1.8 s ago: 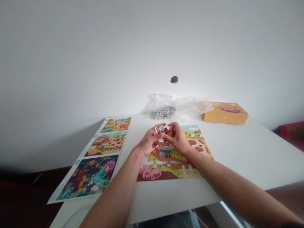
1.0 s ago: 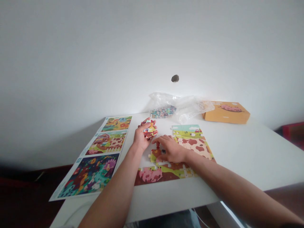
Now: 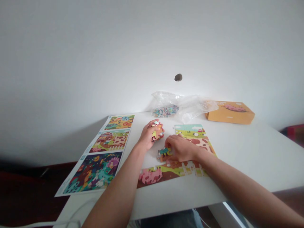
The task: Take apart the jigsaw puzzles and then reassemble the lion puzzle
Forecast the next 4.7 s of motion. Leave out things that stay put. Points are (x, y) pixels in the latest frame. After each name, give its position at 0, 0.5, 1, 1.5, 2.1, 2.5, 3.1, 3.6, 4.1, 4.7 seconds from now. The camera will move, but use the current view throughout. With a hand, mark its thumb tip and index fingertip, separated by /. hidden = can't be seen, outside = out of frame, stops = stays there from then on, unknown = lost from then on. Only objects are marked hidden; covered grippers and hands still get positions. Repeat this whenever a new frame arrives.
stack of farm puzzle pieces: (157, 132) (163, 135) (159, 131) (157, 129) (163, 130) (161, 130) (157, 129) (164, 132) (157, 130) (166, 135)
cow section of farm puzzle: (199, 145) (199, 145) (190, 153) (187, 154) stops
left hand: (161, 128)/(159, 119) (169, 135)/(168, 124) (161, 130)/(160, 120) (160, 126)/(156, 119) (170, 134)/(166, 121) (168, 133)/(164, 121) (164, 129)/(159, 119) (167, 131)/(164, 120) (155, 127)/(158, 120) (169, 131)/(169, 123)
right hand: (168, 163)/(167, 148) (173, 134)/(174, 129) (173, 148)/(171, 129) (172, 132)/(172, 127) (175, 128)/(172, 126) (177, 130)/(172, 124) (174, 128)/(172, 126) (175, 125)/(175, 125) (172, 138)/(176, 138) (174, 132)/(176, 134)

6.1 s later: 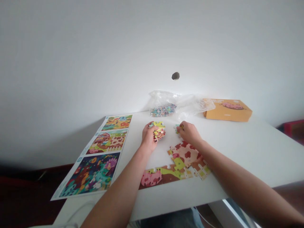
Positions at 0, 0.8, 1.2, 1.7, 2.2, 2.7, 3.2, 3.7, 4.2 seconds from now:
stack of farm puzzle pieces: (158, 130) (158, 129) (162, 129) (165, 131) (167, 135) (166, 133) (168, 133) (167, 132) (156, 126)
cow section of farm puzzle: (187, 155) (187, 155) (187, 155) (187, 155) (187, 155) (187, 155) (187, 155) (187, 155) (182, 149)
left hand: (159, 128)/(156, 121) (163, 128)/(156, 119) (165, 133)/(164, 123) (168, 131)/(167, 123) (173, 143)/(164, 120) (170, 131)/(162, 118) (167, 127)/(166, 120) (172, 137)/(170, 124) (156, 121)/(156, 122)
right hand: (178, 127)/(180, 128) (179, 130)/(179, 123) (173, 130)/(175, 131) (169, 135)/(171, 120) (167, 142)/(162, 128) (164, 142)/(164, 128) (164, 140)/(166, 129) (171, 144)/(170, 121) (175, 143)/(175, 133)

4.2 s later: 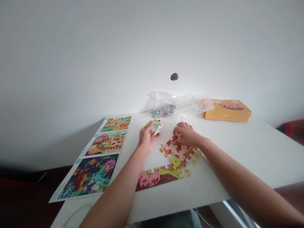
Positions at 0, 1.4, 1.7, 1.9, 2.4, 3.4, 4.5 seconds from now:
stack of farm puzzle pieces: (155, 127) (154, 129) (154, 129) (154, 129) (161, 130) (157, 128) (156, 127)
cow section of farm puzzle: (181, 149) (185, 153) (187, 153) (189, 154) (193, 156) stops
left hand: (154, 122)/(155, 123) (156, 123)/(154, 123) (156, 123)/(153, 122) (156, 123)/(154, 122) (163, 126)/(159, 121) (159, 126)/(155, 119) (157, 122)/(155, 119)
right hand: (174, 144)/(174, 134) (169, 150)/(171, 142) (170, 149)/(170, 140) (171, 146)/(171, 140) (169, 130)/(171, 127) (172, 139)/(174, 132) (171, 148)/(174, 138)

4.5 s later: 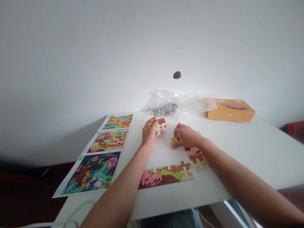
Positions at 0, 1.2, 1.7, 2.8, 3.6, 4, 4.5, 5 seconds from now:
stack of farm puzzle pieces: (158, 126) (170, 132) (172, 135) (159, 125) (168, 129) (169, 129) (201, 106) (179, 125)
cow section of farm puzzle: (197, 156) (197, 156) (200, 153) (175, 142) (176, 144) (172, 152) stops
clear plastic bag: (194, 106) (194, 106) (194, 106) hidden hidden hidden (189, 105) (182, 114)
left hand: (159, 120)/(157, 118) (173, 133)/(173, 124) (174, 141)/(177, 126) (163, 127)/(158, 118) (170, 132)/(166, 119) (169, 131)/(169, 119) (167, 125)/(167, 121) (173, 134)/(171, 123)
right hand: (173, 147)/(176, 137) (170, 138)/(170, 124) (195, 152)/(188, 130) (174, 133)/(173, 126) (170, 134)/(171, 121) (166, 139)/(167, 124) (196, 107)/(203, 100) (180, 126)/(173, 121)

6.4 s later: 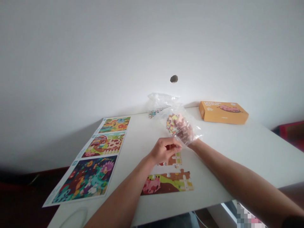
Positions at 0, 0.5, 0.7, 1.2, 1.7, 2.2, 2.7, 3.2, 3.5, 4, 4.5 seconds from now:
stack of farm puzzle pieces: (177, 125) (175, 136) (170, 133) (161, 130) (166, 134) (157, 129) (153, 125) stops
cow section of farm puzzle: (171, 160) (171, 160) (171, 160) (171, 160) (171, 160) (171, 155) (171, 150) stops
clear plastic bag: (181, 127) (182, 137) (182, 135) (170, 129) (180, 138) (166, 126) (163, 124) stops
left hand: (181, 148)/(181, 148) (157, 124)/(166, 128) (167, 132)/(171, 130) (159, 127)/(160, 125) (165, 130)/(167, 131) (156, 125)/(152, 126) (160, 133)/(162, 130) (168, 138)/(170, 133) (166, 136)/(167, 135) (162, 131)/(162, 129) (162, 131)/(161, 130)
right hand: (176, 122)/(170, 117) (173, 132)/(171, 131) unknown

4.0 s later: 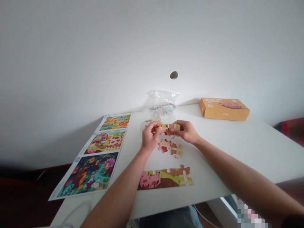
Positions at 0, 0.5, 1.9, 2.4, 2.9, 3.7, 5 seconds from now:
pig strip of farm puzzle: (165, 179) (165, 179) (165, 179) (165, 179) (165, 179) (165, 179) (164, 161)
small handful of cow puzzle pieces: (168, 128) (168, 129) (166, 128) (156, 125) (163, 129) (159, 129) (153, 125)
left hand: (162, 128)/(162, 126) (161, 128)/(161, 127) (166, 129)/(165, 127) (157, 122)/(155, 123) (162, 127)/(162, 123) (159, 127)/(159, 123) (149, 119)/(150, 119)
right hand: (171, 131)/(172, 129) (171, 133)/(173, 131) (167, 132)/(173, 132) (169, 153)/(163, 139) (169, 136)/(170, 135) (178, 156)/(174, 141) (171, 166)/(164, 156)

